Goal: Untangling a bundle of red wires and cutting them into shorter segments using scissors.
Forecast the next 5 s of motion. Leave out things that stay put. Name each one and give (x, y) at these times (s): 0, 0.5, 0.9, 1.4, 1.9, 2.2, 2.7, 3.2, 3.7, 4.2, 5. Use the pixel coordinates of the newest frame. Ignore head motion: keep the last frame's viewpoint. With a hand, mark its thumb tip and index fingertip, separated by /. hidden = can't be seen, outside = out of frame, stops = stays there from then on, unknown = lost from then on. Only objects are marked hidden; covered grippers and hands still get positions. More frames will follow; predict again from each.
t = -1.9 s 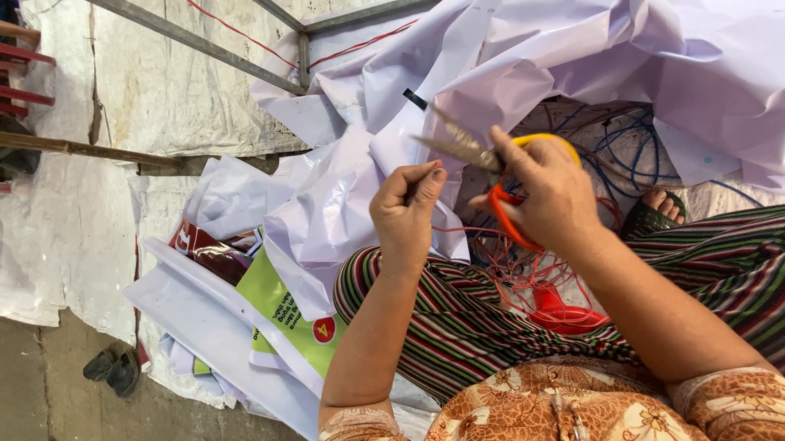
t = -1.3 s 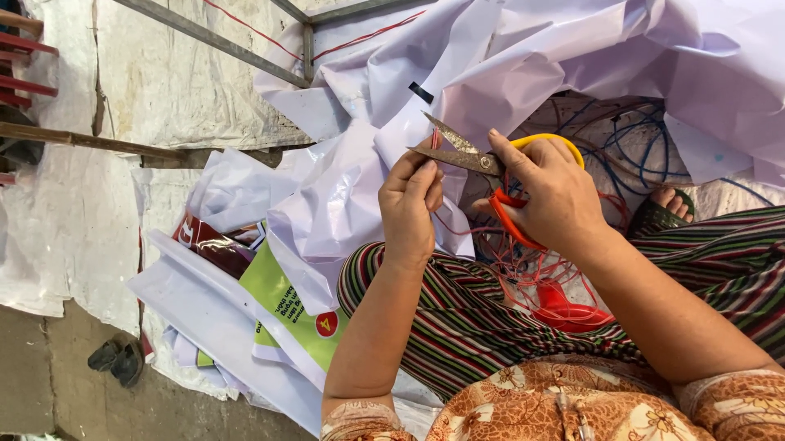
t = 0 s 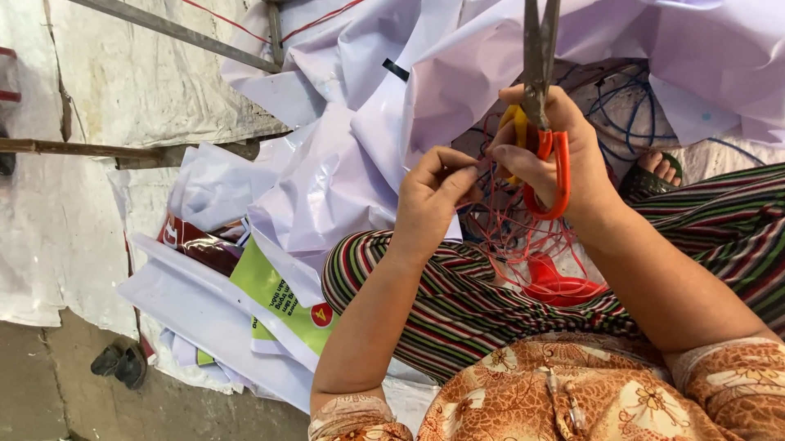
scissors with orange and yellow handles: (537, 113) (554, 111) (482, 138) (469, 147) (464, 151) (460, 150) (461, 153) (466, 148) (463, 147) (496, 110) (467, 151)
tangled red wire: (488, 208) (492, 206) (449, 216) (440, 208) (440, 210) (435, 203) (437, 210) (436, 198) (440, 207) (451, 219) (447, 192)
left hand: (472, 171)/(475, 162) (485, 182)/(485, 155) (424, 149)/(422, 135) (415, 148)/(412, 140) (415, 145)/(410, 154) (405, 138)/(407, 140) (407, 144)/(405, 147) (399, 145)/(398, 127) (405, 148)/(393, 120) (420, 154)/(412, 121) (434, 149)/(425, 136)
right hand: (498, 153)/(504, 96) (506, 145)/(522, 86) (467, 188)/(480, 98) (466, 200)/(463, 112) (470, 192)/(465, 116) (474, 193)/(463, 118) (473, 190)/(460, 123) (480, 191)/(468, 117) (483, 192)/(465, 117) (492, 161)/(494, 84) (453, 217)/(458, 122)

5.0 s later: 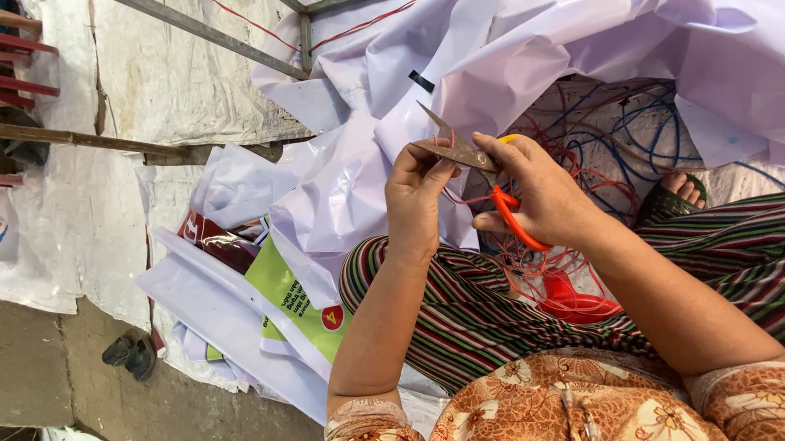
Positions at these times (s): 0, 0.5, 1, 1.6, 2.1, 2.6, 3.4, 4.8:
scissors with orange and yellow handles: (485, 162) (492, 173) (481, 166) (484, 162) (484, 162) (483, 161) (483, 164) (503, 151)
tangled red wire: (464, 202) (467, 212) (461, 210) (465, 233) (463, 229) (463, 219) (463, 222) (463, 228)
left hand: (452, 159)/(444, 146) (464, 166)/(452, 154) (443, 159)/(436, 144) (448, 163)/(443, 146) (450, 165)/(443, 172) (423, 151)/(429, 136) (437, 160)/(433, 161) (422, 154)/(425, 150)
right hand: (469, 226)/(477, 134) (475, 212)/(471, 151) (462, 235)/(470, 135) (464, 211)/(483, 127) (463, 205)/(486, 123) (467, 209)/(485, 125) (464, 206)/(484, 128) (475, 200)/(499, 116)

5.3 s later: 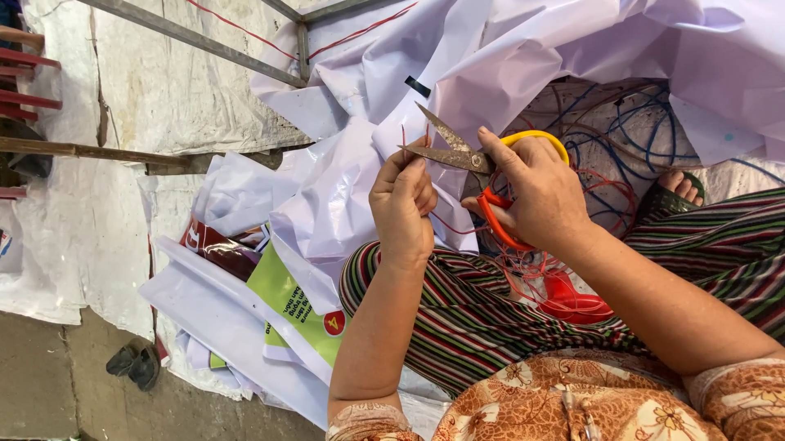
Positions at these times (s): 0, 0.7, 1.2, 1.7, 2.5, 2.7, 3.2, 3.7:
tangled red wire: (459, 233) (459, 219) (455, 200) (457, 223) (460, 231) stops
left hand: (421, 160)/(423, 144) (431, 161)/(427, 158) (423, 151)/(424, 135) (422, 160)/(424, 140) (430, 156)/(426, 163) (429, 157)/(426, 163) (430, 152)/(428, 145) (431, 156)/(426, 146)

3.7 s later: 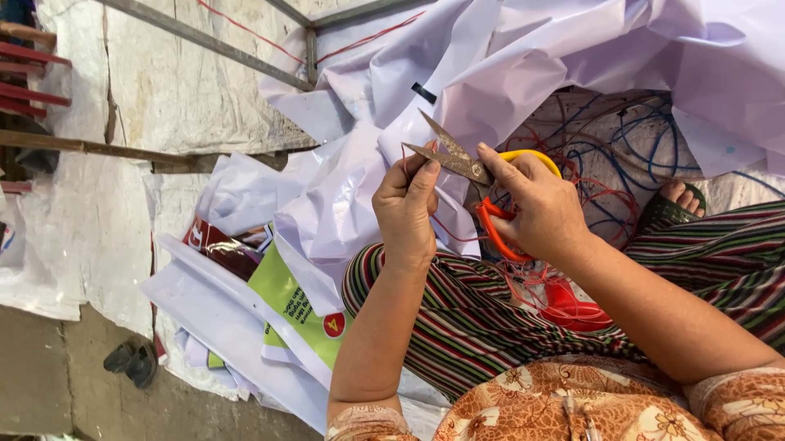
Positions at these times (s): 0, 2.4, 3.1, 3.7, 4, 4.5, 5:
scissors with orange and yellow handles: (478, 172) (600, 134) (362, 279) (498, 162) (515, 158) (490, 154) (509, 149)
tangled red wire: (459, 239) (480, 221) (365, 337) (464, 221) stops
left hand: (435, 164)/(431, 154) (446, 94)/(448, 71) (311, 284)/(316, 281) (434, 144)/(439, 129) (427, 145)/(433, 130) (440, 150)/(444, 145) (428, 146)/(435, 133)
right hand: (484, 206)/(479, 144) (576, 107)/(577, 94) (387, 299)/(358, 261) (490, 198)/(489, 151) (489, 209)/(502, 116) (502, 193)/(491, 128) (486, 200)/(500, 113)

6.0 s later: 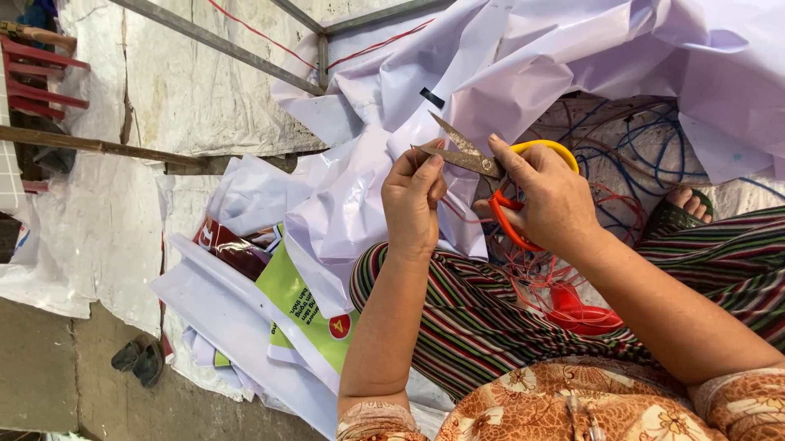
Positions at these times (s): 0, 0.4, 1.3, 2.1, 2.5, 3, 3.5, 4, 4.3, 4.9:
left hand: (437, 158)/(437, 143) (435, 160)/(434, 156) (423, 150)/(429, 139) (440, 161)/(437, 160) (439, 160)/(435, 165) (440, 159)/(437, 160) (433, 162)/(434, 155) (436, 161)/(436, 148) (440, 160)/(441, 147) (440, 162)/(443, 145)
right hand: (487, 205)/(490, 137) (483, 204)/(488, 140) (486, 199)/(499, 129) (480, 206)/(486, 141) (477, 206)/(486, 143) (481, 206)/(484, 142) (476, 210)/(481, 158) (471, 217)/(483, 142) (476, 210)/(485, 140) (471, 211)/(479, 144)

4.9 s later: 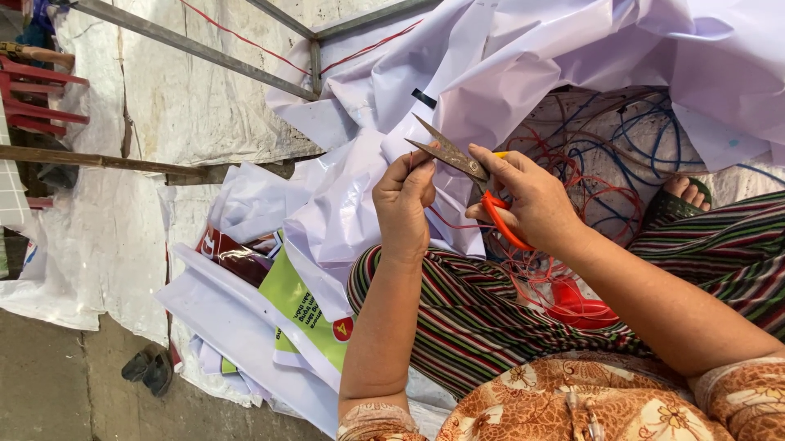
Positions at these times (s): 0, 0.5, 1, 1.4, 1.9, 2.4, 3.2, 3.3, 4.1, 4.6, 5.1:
scissors with orange and yellow handles: (478, 172) (501, 171) (481, 167) (482, 166) (490, 163) (542, 124) (535, 126) (536, 124) (478, 167) stops
tangled red wire: (456, 227) (462, 226) (460, 226) (458, 227) (463, 224) (487, 236) (502, 237) (500, 237) (462, 227) stops
left hand: (432, 166)/(434, 149) (436, 172)/(443, 154) (434, 163)/(435, 146) (439, 164)/(438, 154) (441, 165)/(447, 153) (474, 179)/(478, 155) (487, 187)/(493, 177) (482, 184)/(490, 174) (435, 155)/(434, 151) (437, 156)/(436, 161) (440, 155)/(437, 165)
right hand: (466, 213)/(471, 146) (480, 201)/(480, 144) (477, 202)/(483, 136) (485, 200)/(481, 141) (479, 204)/(484, 150) (512, 169)/(520, 109) (517, 161)/(510, 123) (511, 159)/(510, 121) (477, 204)/(479, 138) stops

